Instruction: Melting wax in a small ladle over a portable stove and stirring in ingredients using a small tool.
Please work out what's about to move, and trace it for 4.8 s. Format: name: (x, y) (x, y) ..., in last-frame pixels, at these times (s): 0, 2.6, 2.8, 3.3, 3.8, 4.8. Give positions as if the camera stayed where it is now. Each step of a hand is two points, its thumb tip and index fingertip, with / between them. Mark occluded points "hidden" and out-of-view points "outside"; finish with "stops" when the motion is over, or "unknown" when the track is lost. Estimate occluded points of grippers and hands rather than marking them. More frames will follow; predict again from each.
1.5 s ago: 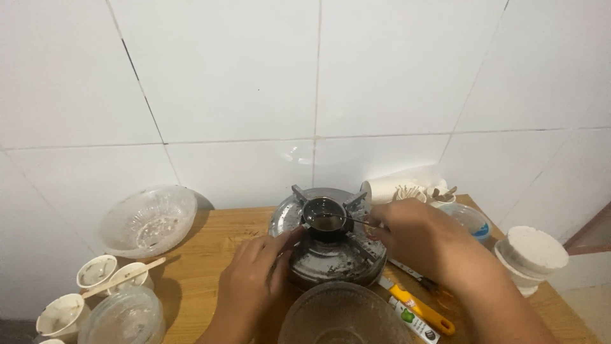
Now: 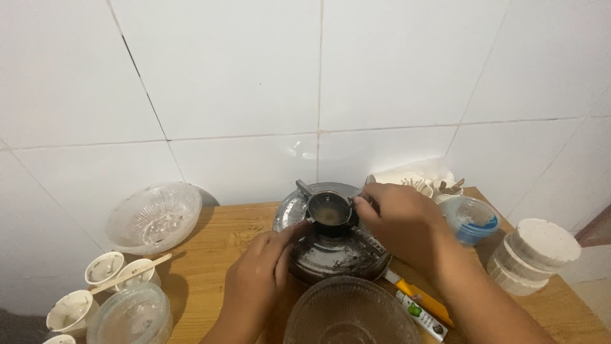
small metal spoon: (350, 203) (353, 233) (353, 233) (352, 229) (342, 229) (355, 198)
right hand: (359, 199)/(374, 221) outside outside/(446, 307) (368, 245)/(386, 244) (352, 257)/(336, 236) (369, 191)/(368, 208)

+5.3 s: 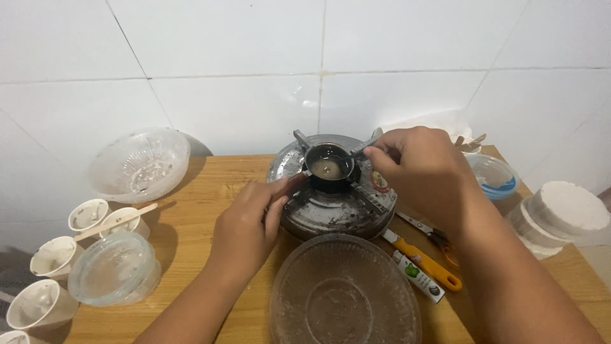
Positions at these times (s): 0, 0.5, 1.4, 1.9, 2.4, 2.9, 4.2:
right hand: (370, 148)/(394, 183) (375, 143)/(409, 171) (388, 143)/(412, 175) (391, 141)/(418, 177) (381, 146)/(410, 182) (369, 144)/(388, 174) (386, 133)/(391, 156)

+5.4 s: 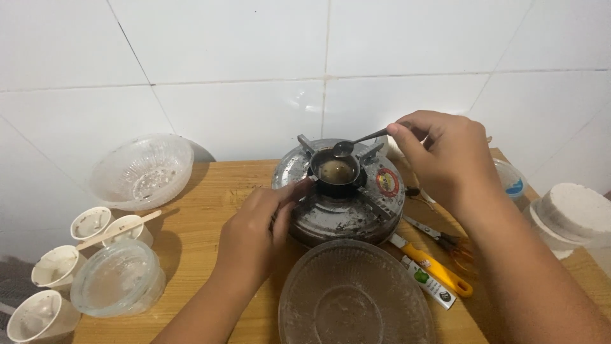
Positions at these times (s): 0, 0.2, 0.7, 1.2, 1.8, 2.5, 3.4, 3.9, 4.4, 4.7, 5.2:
small metal spoon: (368, 138) (370, 143) (363, 149) (364, 154) (358, 151) (362, 164) (361, 158) (345, 166) (357, 158) (358, 158) (356, 169)
right hand: (398, 128)/(392, 135) (395, 132)/(388, 143) (386, 138)/(406, 173) (386, 139)/(408, 174) (374, 145)/(390, 179) (379, 156)/(384, 178) (379, 155)/(399, 183) (359, 170)/(356, 167) (372, 161)/(369, 160) (373, 159)/(381, 175) (372, 167)/(381, 175)

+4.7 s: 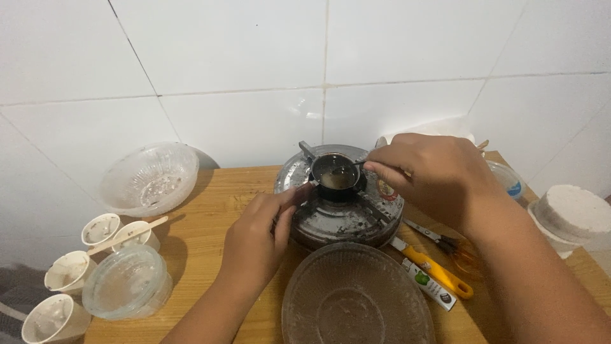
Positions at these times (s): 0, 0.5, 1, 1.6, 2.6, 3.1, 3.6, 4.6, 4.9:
small metal spoon: (357, 164) (355, 175) (345, 170) (356, 168) (364, 181) (368, 169) (365, 179) (368, 159) (369, 159)
right hand: (372, 165)/(380, 180) (370, 173)/(380, 180) (359, 175)/(355, 172) (375, 170)/(395, 186) (386, 192)/(412, 198) (387, 176)/(419, 197) (383, 185)/(413, 198) (400, 157)/(427, 171) (407, 163)/(434, 169)

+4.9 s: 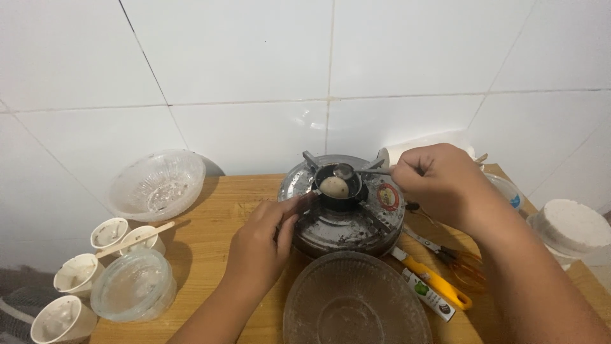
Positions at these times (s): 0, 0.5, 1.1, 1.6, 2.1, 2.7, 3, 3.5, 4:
small metal spoon: (368, 172) (370, 178) (371, 182) (370, 174) (363, 181) (367, 187) (367, 192) (361, 191) (368, 184)
right hand: (406, 176)/(430, 183) (411, 179)/(440, 184) (403, 181)/(433, 189) (405, 179)/(428, 189) (388, 183)/(417, 198) (385, 199)/(414, 214) (379, 202)/(412, 218) (377, 207)/(410, 225) (392, 196)/(424, 207)

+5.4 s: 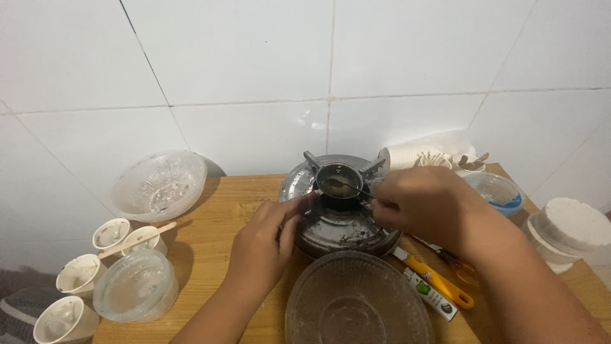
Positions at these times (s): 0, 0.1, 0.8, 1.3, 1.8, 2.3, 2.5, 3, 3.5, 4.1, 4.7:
right hand: (381, 204)/(408, 214) (382, 207)/(408, 217) (383, 201)/(413, 220) (383, 207)/(410, 216) (384, 206)/(408, 212) (382, 211)/(409, 221) (386, 201)/(417, 219) (385, 210)/(409, 215) (383, 211)/(407, 217) (385, 212)/(409, 219) (390, 208)/(420, 221)

